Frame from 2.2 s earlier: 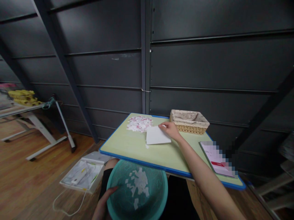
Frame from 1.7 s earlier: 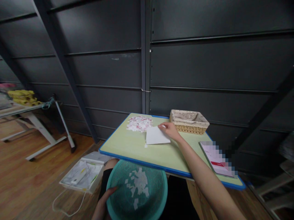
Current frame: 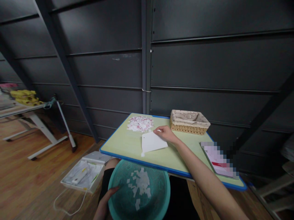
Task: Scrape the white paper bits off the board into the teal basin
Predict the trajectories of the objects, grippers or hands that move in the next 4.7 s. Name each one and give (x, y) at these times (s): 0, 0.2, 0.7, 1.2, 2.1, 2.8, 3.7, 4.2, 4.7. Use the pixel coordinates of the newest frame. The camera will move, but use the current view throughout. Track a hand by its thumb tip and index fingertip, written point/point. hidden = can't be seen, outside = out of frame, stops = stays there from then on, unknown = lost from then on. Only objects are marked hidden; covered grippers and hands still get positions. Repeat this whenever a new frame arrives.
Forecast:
white plastic scraper card: (153, 142) (149, 147) (159, 132) (156, 137) (147, 151) (164, 126) (160, 129) (158, 131) (159, 132)
small clump of white paper bits: (143, 155) (140, 161) hidden hidden hidden hidden hidden hidden hidden
right hand: (154, 132)/(154, 135) (150, 136)/(150, 139) (163, 123)/(162, 125) (159, 127)/(158, 130) (148, 138)/(149, 141) (169, 121)/(170, 124) (163, 124)/(162, 126) stops

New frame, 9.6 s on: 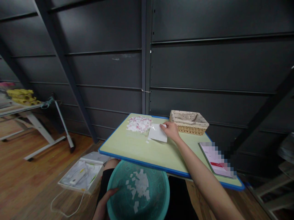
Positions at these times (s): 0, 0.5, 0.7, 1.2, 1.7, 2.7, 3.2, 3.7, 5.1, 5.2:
white plastic scraper card: (158, 133) (156, 132) (155, 135) (152, 136) (156, 137) (152, 136) (151, 139) (155, 136) (156, 140) (157, 138)
small clump of white paper bits: (148, 141) (147, 140) (146, 141) (141, 144) (141, 144) (143, 146) (143, 147) (144, 145) (144, 149) (144, 149)
right hand: (162, 125)/(161, 127) (160, 125)/(160, 128) (158, 126)/(158, 130) (155, 128)/(156, 132) (158, 128)/(159, 132) (156, 128)/(157, 132) (154, 130)/(154, 133) (157, 128)/(158, 131) (157, 130)/(160, 133) (157, 130)/(160, 133)

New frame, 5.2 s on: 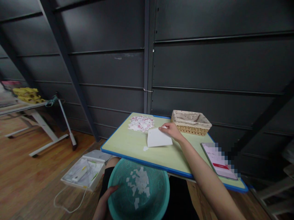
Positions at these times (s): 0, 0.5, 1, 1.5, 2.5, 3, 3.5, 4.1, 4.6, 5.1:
white plastic scraper card: (158, 137) (155, 140) (156, 141) (161, 141) (152, 138) (156, 128) (155, 129) (153, 129) stops
right hand: (159, 129)/(161, 133) (156, 131)/(159, 134) (157, 131)/(159, 135) (160, 131)/(163, 135) (155, 129)/(156, 132) (160, 125)/(160, 126) (158, 127)/(158, 127) (156, 127)/(156, 127) (155, 128)/(155, 127) (154, 128)/(154, 128)

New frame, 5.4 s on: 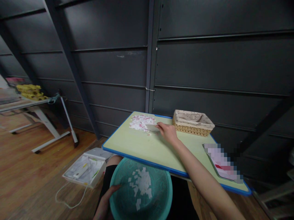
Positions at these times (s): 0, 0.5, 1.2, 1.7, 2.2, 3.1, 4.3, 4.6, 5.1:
white plastic scraper card: (153, 128) (155, 129) (156, 129) (156, 128) (155, 130) (158, 130) (162, 134) (155, 144) (157, 142)
right hand: (157, 126)/(157, 127) (160, 125)/(160, 125) (160, 125)/(161, 126) (160, 126)/(160, 126) (158, 126)/(159, 126) (163, 125)/(163, 125) (164, 126)/(164, 128) (156, 132)/(156, 135) (157, 131)/(159, 135)

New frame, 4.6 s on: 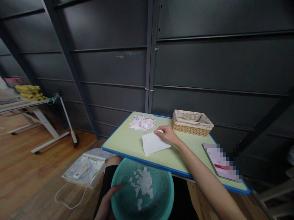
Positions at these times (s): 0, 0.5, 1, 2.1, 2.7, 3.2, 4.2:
white plastic scraper card: (154, 144) (157, 142) (156, 140) (165, 125) (164, 125) (157, 129) (155, 130)
right hand: (155, 132)/(156, 135) (157, 131)/(159, 135) (156, 130)/(158, 133) (170, 120)/(170, 123) (168, 122)/(168, 125) (162, 126)/(162, 128) (161, 128)/(161, 130)

